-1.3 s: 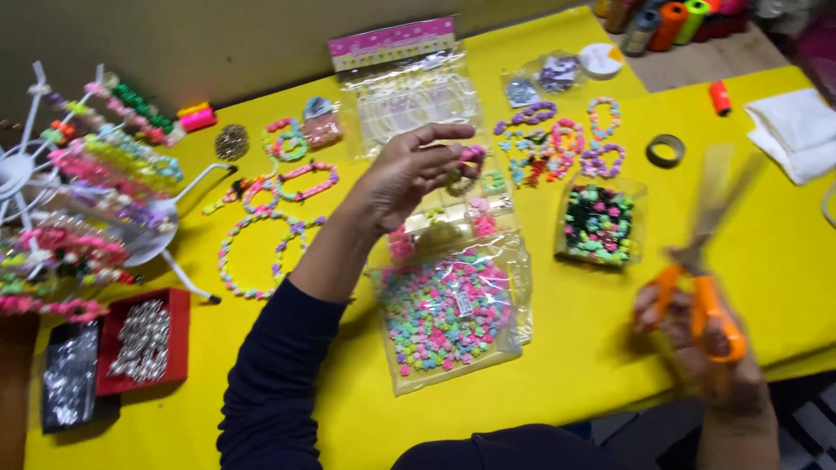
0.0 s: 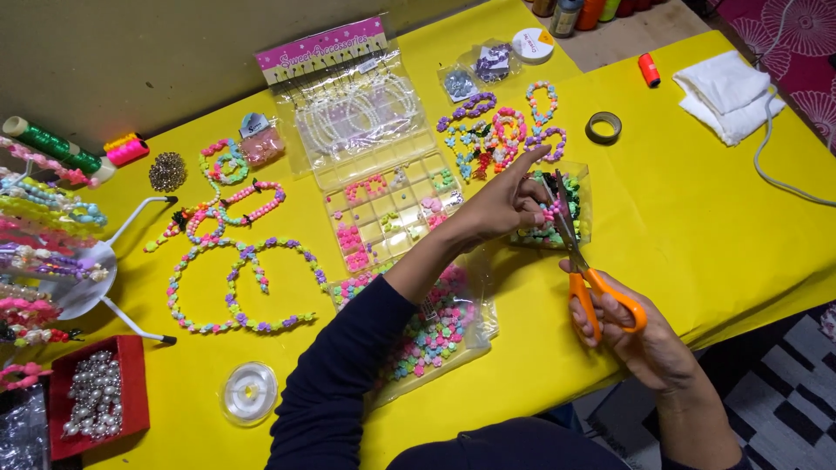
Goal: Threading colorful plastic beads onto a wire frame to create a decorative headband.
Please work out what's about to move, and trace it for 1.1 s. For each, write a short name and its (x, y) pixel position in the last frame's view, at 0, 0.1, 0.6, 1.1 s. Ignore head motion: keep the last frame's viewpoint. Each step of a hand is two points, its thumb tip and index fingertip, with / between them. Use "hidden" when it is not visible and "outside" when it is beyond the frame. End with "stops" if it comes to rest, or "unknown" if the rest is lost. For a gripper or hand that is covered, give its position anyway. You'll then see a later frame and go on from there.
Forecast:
right hand: (599, 294)/(563, 264) (607, 298)/(557, 266) (592, 295)/(567, 283) (587, 291)/(557, 267)

